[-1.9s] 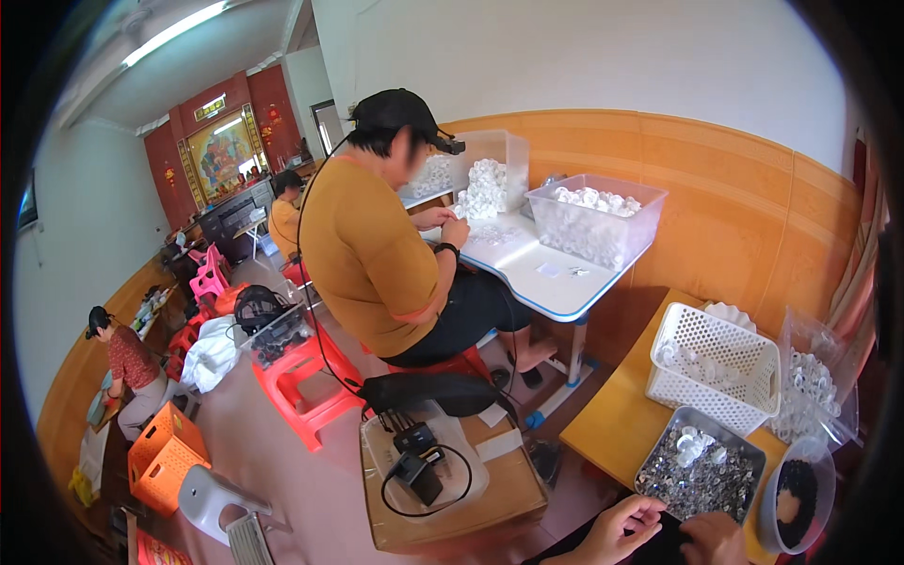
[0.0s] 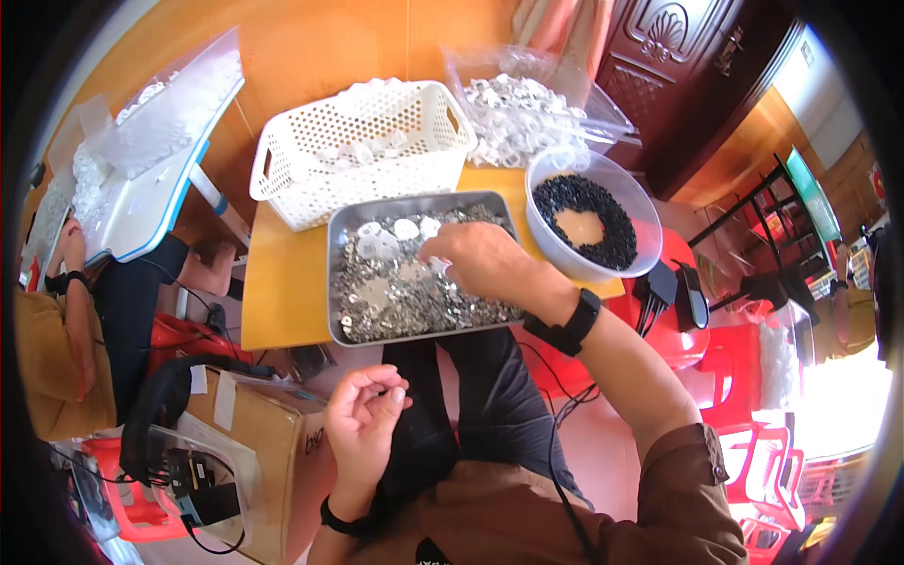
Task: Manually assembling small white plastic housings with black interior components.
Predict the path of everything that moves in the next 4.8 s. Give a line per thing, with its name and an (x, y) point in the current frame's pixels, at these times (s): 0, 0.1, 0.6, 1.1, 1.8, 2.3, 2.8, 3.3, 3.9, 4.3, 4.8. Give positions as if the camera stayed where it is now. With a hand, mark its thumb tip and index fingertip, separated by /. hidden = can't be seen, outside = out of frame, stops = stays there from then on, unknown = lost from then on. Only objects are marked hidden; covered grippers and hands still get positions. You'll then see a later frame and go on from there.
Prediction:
round white plastic housing: (439, 264) (439, 265) (435, 261) (435, 261) (435, 261) (435, 261) (435, 261) (435, 261) (437, 319) (438, 331) (490, 340)
left hand: (401, 391)/(389, 370) (396, 390)/(385, 370) outside outside (427, 512)/(426, 498) (420, 510)/(421, 503) (421, 451)/(421, 451) (428, 404)/(422, 400) (405, 344)/(416, 321) (421, 334)/(445, 318) (383, 261)/(416, 261)
right hand: (451, 273)/(432, 263) (457, 266)/(436, 256) (642, 353)/(644, 353) (632, 413)/(637, 396) (517, 483)/(504, 467) (504, 458)/(504, 452) (555, 460)/(557, 450) (502, 326)/(499, 321) (472, 339)/(453, 322) (471, 348)/(455, 332) (507, 350)/(507, 340)

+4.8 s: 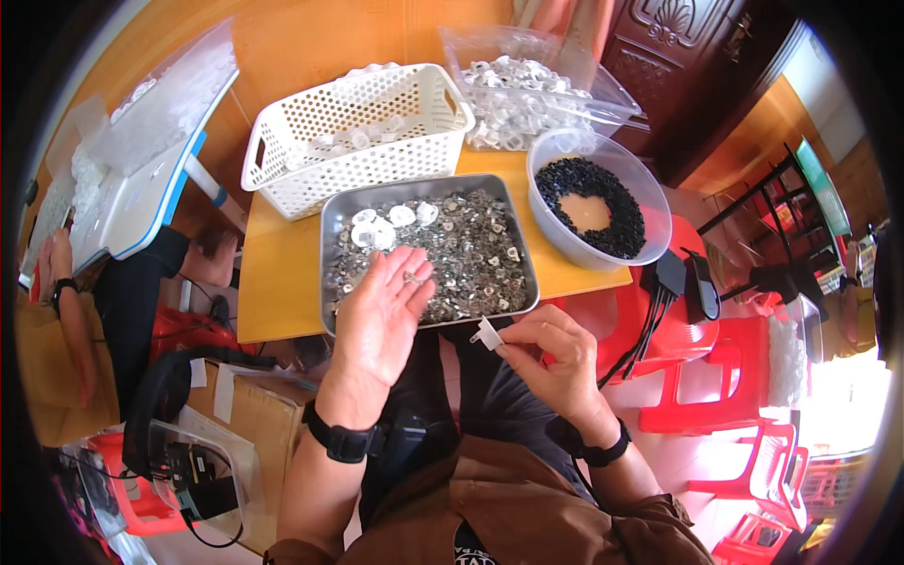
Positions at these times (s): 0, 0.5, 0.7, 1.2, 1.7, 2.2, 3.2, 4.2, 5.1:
round white plastic housing: (487, 335) (484, 347) (446, 379) (403, 375) (397, 382) (413, 391) (447, 409) (451, 408) (458, 413)
small metal contact: hidden hidden hidden hidden hidden (452, 272) (458, 415) hidden (465, 412)
left hand: (375, 253)/(411, 252) (425, 347)/(430, 309) (452, 397)/(450, 355) (392, 385)/(406, 355) (388, 389)/(402, 364) unknown
right hand: (505, 345)/(505, 334) (497, 363)/(497, 348) (470, 394)/(463, 377) (446, 282)/(440, 271) (450, 267)/(448, 267) (464, 272)/(455, 263) (476, 410)/(478, 410) (471, 412)/(469, 403) (485, 413)/(481, 391)

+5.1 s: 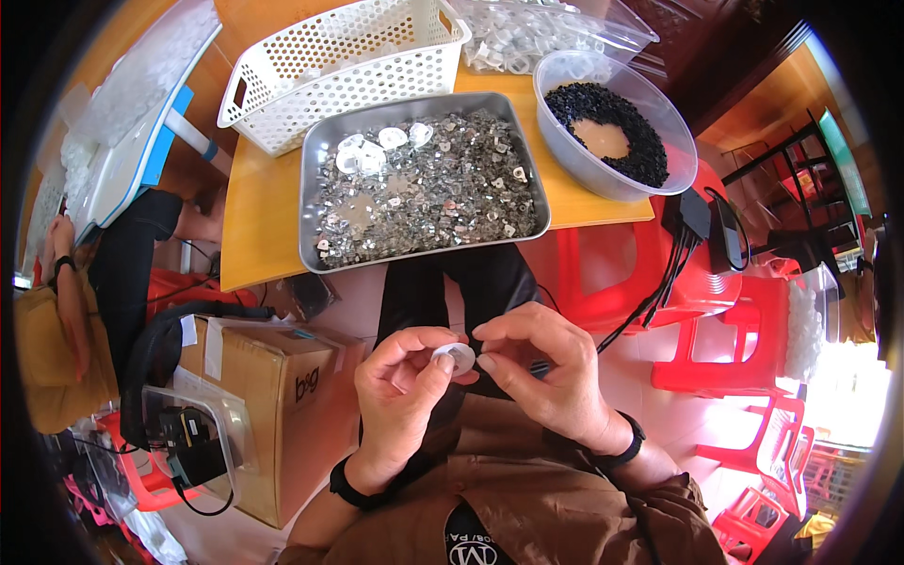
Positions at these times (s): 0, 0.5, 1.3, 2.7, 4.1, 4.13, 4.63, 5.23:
round white plastic housing: (453, 359) (437, 358) (468, 350) (469, 350) (417, 345) (417, 345) (425, 353) (448, 352)
left hand: (451, 359)/(454, 338) (445, 358)/(444, 340) (455, 361)/(465, 327) (464, 369)/(465, 345) (420, 341)/(418, 326) (414, 341)/(410, 328) (422, 344)/(417, 333) (448, 363)/(446, 326)
right hand: (486, 360)/(481, 333) (463, 364)/(461, 347) (489, 343)/(486, 327) (472, 346)/(485, 327) (553, 241)/(557, 215) (578, 211)/(582, 190) (612, 165)/(608, 155) (601, 154)/(598, 154)

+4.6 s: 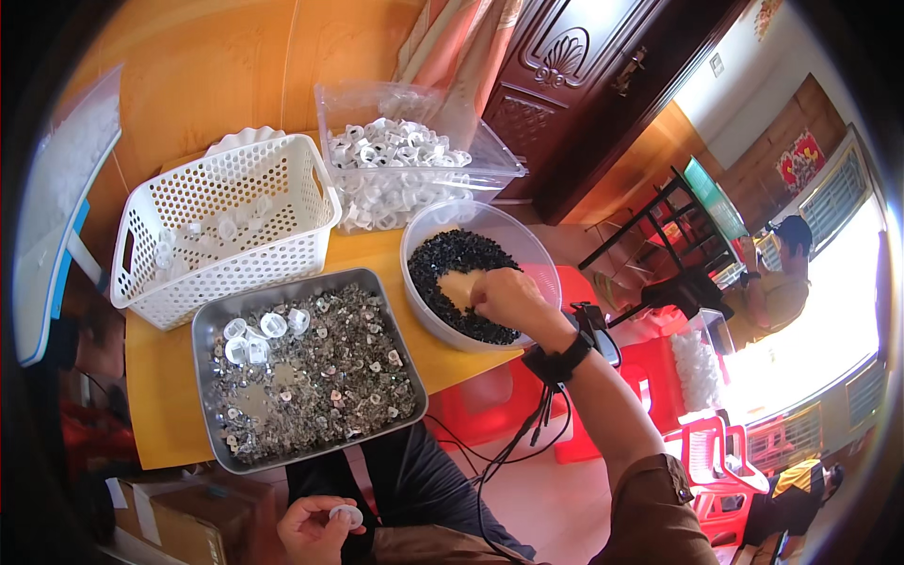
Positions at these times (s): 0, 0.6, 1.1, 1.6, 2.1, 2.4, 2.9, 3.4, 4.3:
round white plastic housing: (346, 517) (367, 516) (368, 521) (407, 507) (398, 523) (393, 532) (378, 529) (376, 530) (380, 519)
small black plastic insert: hidden hidden (474, 296) (417, 518) (411, 523) (414, 528) (405, 525) stops
left hand: (341, 510)/(334, 501) (370, 526)/(358, 495) (368, 529)/(359, 506) (407, 523)/(413, 510) (405, 527)/(406, 519) (410, 533)/(408, 522) (405, 531)/(393, 524) stops
right hand: (480, 306)/(476, 295) (470, 298)/(466, 298) (482, 303)/(484, 292) (421, 521)/(429, 508) (412, 519)/(418, 518) (418, 524)/(424, 521) (413, 527)/(409, 517) stops

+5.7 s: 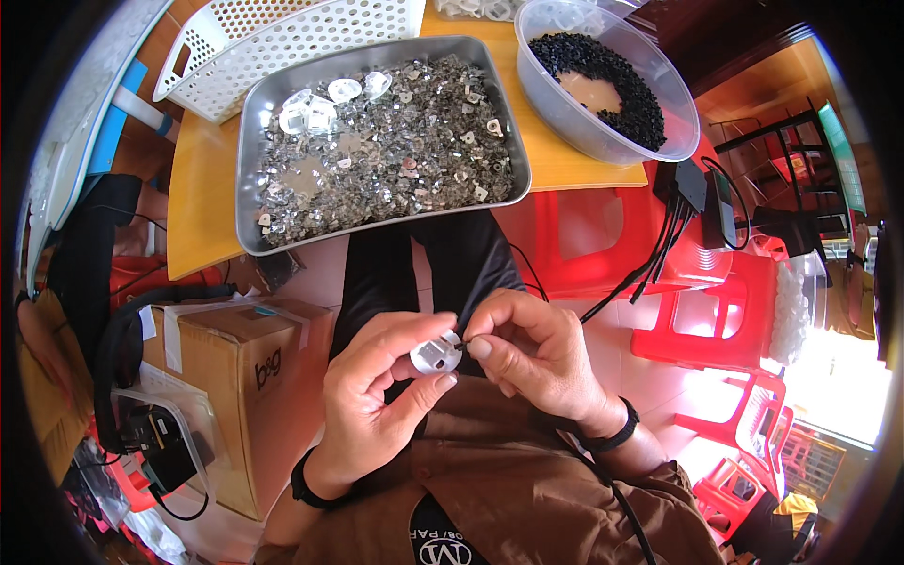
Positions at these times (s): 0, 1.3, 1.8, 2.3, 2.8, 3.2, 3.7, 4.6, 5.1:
round white plastic housing: (436, 353) (440, 359) (441, 332) (445, 334) (449, 338) (450, 341) (447, 338) (450, 350) (450, 343)
small black plastic insert: (460, 346) (441, 346) (446, 324) hidden hidden hidden hidden (447, 349) (447, 348)
small metal contact: (439, 363) (450, 365) (445, 345) hidden hidden hidden hidden hidden hidden
left hand: (452, 374)/(442, 327) (459, 374)/(432, 339) (450, 356)/(424, 319) (446, 347)/(434, 324) (438, 349)/(427, 336) (439, 354)/(424, 345) (439, 352)/(420, 352) (444, 367)/(434, 339) (436, 364)/(440, 353)
right hand: (473, 347)/(472, 338) (469, 349)/(466, 339) (459, 329)/(461, 310) (463, 338)/(462, 317) (465, 347)/(469, 331) (466, 350)/(471, 335) (464, 339)/(469, 330) (470, 346)/(472, 328) (464, 353)/(469, 331)

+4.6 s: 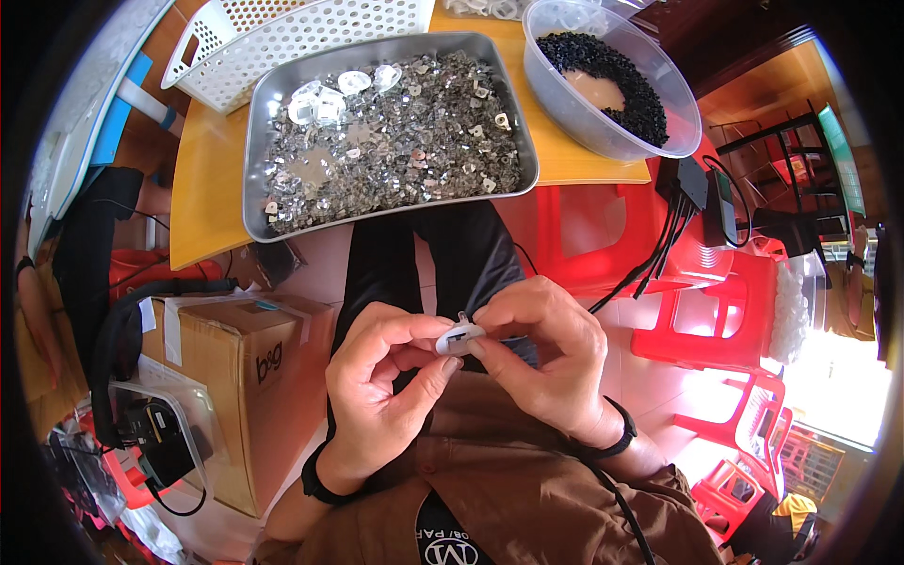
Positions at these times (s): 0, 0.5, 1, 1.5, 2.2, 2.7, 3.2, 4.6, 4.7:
round white plastic housing: (459, 339) (459, 332) (475, 343) (458, 334) (454, 349) (453, 329) (447, 332) (478, 224) (547, 14)
left hand: (452, 357)/(443, 328) (444, 354)/(450, 341) (461, 365)/(472, 354) (454, 349)/(445, 322) (440, 360)/(439, 340) (433, 337)/(435, 311) (429, 332)/(434, 316) (387, 321)/(377, 295) (407, 331)/(400, 308)
right hand: (479, 336)/(482, 316) (472, 343)/(479, 319) (497, 349)/(505, 339) (478, 340)/(480, 319) (469, 366)/(467, 356) (470, 340)/(475, 314) (468, 336)/(464, 315) (511, 204)/(494, 182) (575, 19)/(567, 2)

